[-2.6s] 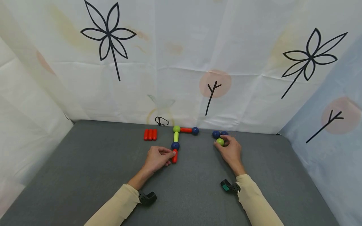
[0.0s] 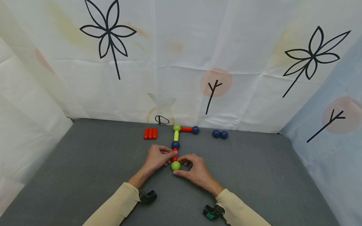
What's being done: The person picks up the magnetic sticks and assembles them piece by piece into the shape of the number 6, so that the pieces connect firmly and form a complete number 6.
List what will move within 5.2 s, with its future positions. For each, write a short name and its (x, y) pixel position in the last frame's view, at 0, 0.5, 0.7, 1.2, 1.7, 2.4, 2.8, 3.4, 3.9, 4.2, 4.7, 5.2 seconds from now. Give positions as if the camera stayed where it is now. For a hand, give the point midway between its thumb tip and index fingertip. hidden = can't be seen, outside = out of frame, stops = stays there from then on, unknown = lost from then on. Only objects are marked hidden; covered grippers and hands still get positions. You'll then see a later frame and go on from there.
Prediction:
right hand: (174, 168) (174, 168) (174, 168) (174, 168) (175, 167) (175, 167) (182, 159) (195, 135) (195, 130) stops

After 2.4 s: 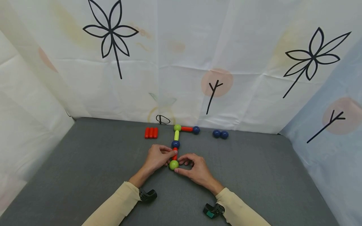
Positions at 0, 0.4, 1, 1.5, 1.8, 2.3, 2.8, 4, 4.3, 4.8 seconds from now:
red magnetic stick: (147, 133) (147, 133) (147, 133) (147, 133) (147, 133) (147, 133) (147, 133) (147, 132) (147, 132) (157, 131)
left hand: (174, 153) (173, 153) (173, 153) (174, 153) (174, 153) (174, 154) (173, 154) (145, 134) (143, 134) (152, 133)
right hand: (175, 166) (183, 158) (196, 135) (195, 130) stops

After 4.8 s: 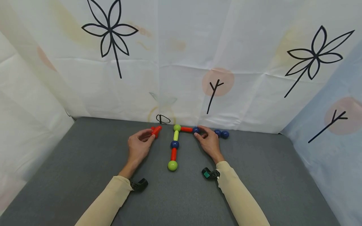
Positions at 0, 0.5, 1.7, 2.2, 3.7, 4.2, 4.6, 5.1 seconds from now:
red magnetic stick: (157, 131) (180, 147) (179, 148) (181, 145) (186, 146) stops
left hand: (152, 133) (173, 148) (173, 148) (170, 143) (172, 145) stops
right hand: (196, 130) (196, 130) (180, 149) (182, 147) (186, 147) (186, 147) (186, 147) (197, 140)

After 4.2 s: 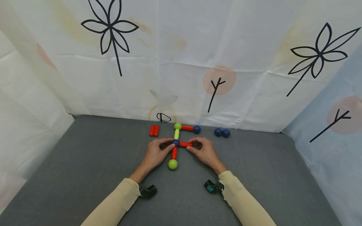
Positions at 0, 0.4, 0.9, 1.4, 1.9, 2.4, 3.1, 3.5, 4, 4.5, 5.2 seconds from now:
blue magnetic ball: (226, 133) (226, 133) (226, 133) (226, 133) (226, 133) (221, 131) (197, 147) stops
right hand: (186, 146) (187, 146) (198, 139) (225, 129) (226, 133) (221, 132) (196, 147) stops

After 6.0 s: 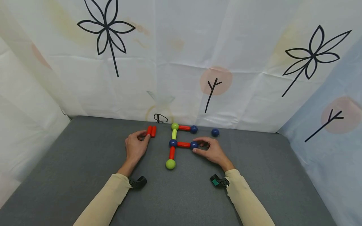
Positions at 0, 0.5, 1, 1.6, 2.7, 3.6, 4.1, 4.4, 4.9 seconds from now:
red magnetic stick: (149, 131) (150, 130) (151, 130) (152, 131) (152, 131) (182, 158) (183, 163) stops
left hand: (146, 133) (146, 134) (146, 133) (151, 133) (150, 133) (180, 159) (181, 164) (181, 167) (182, 168)

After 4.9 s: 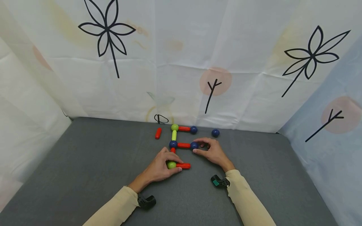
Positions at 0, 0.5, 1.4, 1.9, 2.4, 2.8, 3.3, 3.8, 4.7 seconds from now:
red magnetic stick: (158, 133) (158, 133) (158, 133) (158, 133) (159, 131) (158, 132) (180, 143) (190, 151) (190, 153)
left hand: (182, 168) (182, 168) (179, 160) (157, 137) (158, 132) (157, 132) (179, 144) (189, 153) (176, 141)

